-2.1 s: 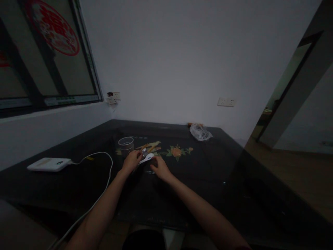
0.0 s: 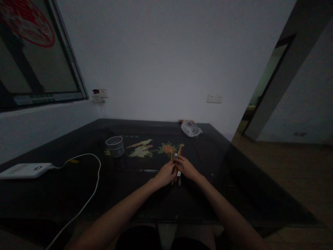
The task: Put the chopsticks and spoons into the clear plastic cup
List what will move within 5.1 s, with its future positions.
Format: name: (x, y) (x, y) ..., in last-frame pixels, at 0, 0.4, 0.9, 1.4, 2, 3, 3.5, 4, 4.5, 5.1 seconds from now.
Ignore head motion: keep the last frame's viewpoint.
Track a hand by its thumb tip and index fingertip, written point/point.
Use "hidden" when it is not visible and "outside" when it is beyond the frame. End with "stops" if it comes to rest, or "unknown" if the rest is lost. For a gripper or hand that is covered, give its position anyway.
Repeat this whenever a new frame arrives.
clear plastic cup: (115, 147) (115, 147) (115, 147) (115, 147) (115, 147) (116, 147) (124, 146) (159, 150) (163, 153) (164, 156)
left hand: (177, 170)/(179, 168) (177, 174)/(179, 167) (176, 173)/(178, 168) (175, 171)/(178, 166) (138, 140)/(140, 133) (109, 147)/(110, 143) (117, 148)/(121, 145) (158, 157)/(157, 147) (165, 162)/(160, 151) (166, 164)/(161, 153)
right hand: (176, 165)/(171, 160) (178, 166)/(174, 161) (179, 165)/(175, 160) (180, 162)/(177, 157) (178, 150)/(175, 148) (116, 157)/(123, 144) (124, 158)/(128, 144) unknown

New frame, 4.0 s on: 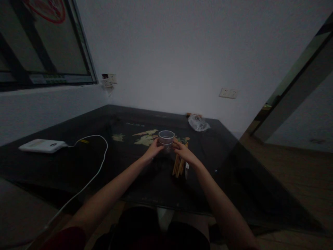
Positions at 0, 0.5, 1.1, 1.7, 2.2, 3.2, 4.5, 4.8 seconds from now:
clear plastic cup: (166, 140) (169, 144) (170, 147) stops
white soup spoon: (187, 165) (187, 165) (187, 165) (187, 165) (187, 165) (190, 158) (199, 159) (199, 159)
left hand: (164, 147)/(164, 138) (170, 152)/(166, 141) (171, 154)/(167, 144) (172, 156)/(168, 144) (171, 152)/(163, 136) (189, 178)/(191, 176) (189, 179)/(194, 174) (189, 180)/(195, 176)

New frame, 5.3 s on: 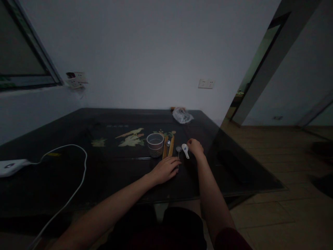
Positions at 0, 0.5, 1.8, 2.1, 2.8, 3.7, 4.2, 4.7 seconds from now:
pair of wooden chopsticks: (171, 149) (171, 149) (172, 147) (172, 145) (173, 141) (175, 141) (179, 145) (188, 115)
left hand: (177, 170)/(182, 164) (171, 162)/(174, 160) (172, 166)/(175, 162) (173, 167)/(174, 163) (172, 164)/(176, 157) (174, 158)/(175, 159) (167, 153)/(171, 148) (153, 147)/(144, 134)
right hand: (188, 143)/(187, 143) (186, 140)/(184, 140) (172, 141)/(175, 140) unknown

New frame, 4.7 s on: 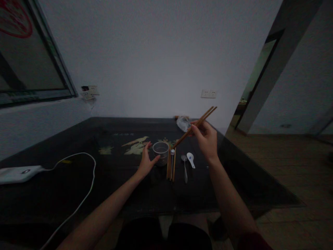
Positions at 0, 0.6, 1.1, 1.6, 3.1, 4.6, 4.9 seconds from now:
pair of wooden chopsticks: (194, 127) (159, 135) (160, 138) (159, 138) (162, 137) stops
left hand: (159, 156)/(150, 143) (164, 161)/(159, 148) (164, 161)/(159, 149) (164, 161)/(159, 150) (171, 164)/(169, 170) (170, 170)/(165, 171) (169, 169)/(165, 171)
right hand: (191, 127)/(189, 124) (159, 135)/(158, 134) (159, 137)/(160, 140) (157, 137)/(160, 140) (190, 149)/(187, 151) (187, 150)/(185, 152) (187, 150)/(185, 152)

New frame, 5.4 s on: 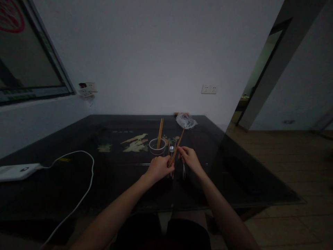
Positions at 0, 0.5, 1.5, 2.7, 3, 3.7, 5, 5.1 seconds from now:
pair of wooden chopsticks: (176, 149) (178, 147) (156, 151) (142, 119) (151, 127) (154, 130) (156, 134) (157, 134)
left hand: (172, 164)/(169, 165) (169, 153)/(168, 155) (158, 149)/(158, 150) (143, 115)/(143, 117) (153, 123)/(152, 125) (156, 127)/(155, 129) (158, 135)/(157, 136) (158, 135)/(158, 136)
right hand: (178, 148)/(178, 153) (173, 149)/(172, 151) (158, 154)/(156, 155) (155, 160)/(161, 142) (154, 159)/(160, 143) (155, 160)/(160, 144) stops

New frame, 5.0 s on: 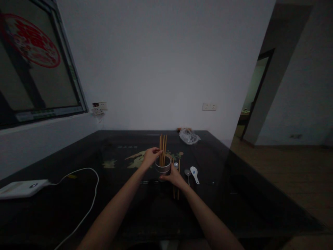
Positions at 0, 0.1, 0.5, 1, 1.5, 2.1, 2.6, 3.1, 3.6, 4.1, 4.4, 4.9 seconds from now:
wooden chopstick: (174, 189) (174, 189) (174, 189) (174, 189) (174, 189) (174, 189) (174, 189) (174, 189) (174, 189) (174, 189) (175, 178) (173, 178)
left hand: (163, 151)/(162, 152) (163, 152)/(162, 152) (162, 150)/(161, 151) (163, 151)/(161, 153) (164, 152)/(162, 152) (150, 159)/(151, 157) (151, 161)/(152, 161) (153, 163)/(154, 163) (150, 162)/(152, 163) (176, 183)/(173, 188) (175, 185)/(171, 189) (174, 185)/(170, 187)
right hand: (160, 178)/(164, 160) (160, 179)/(164, 160) (160, 178)/(164, 159) (160, 178)/(164, 159) (160, 178)/(164, 160) (160, 179)/(164, 159) (161, 178)/(164, 160) (161, 178)/(163, 160) (173, 168)/(175, 156) (180, 167)/(181, 169) (179, 170)/(181, 170) (178, 171)/(181, 171)

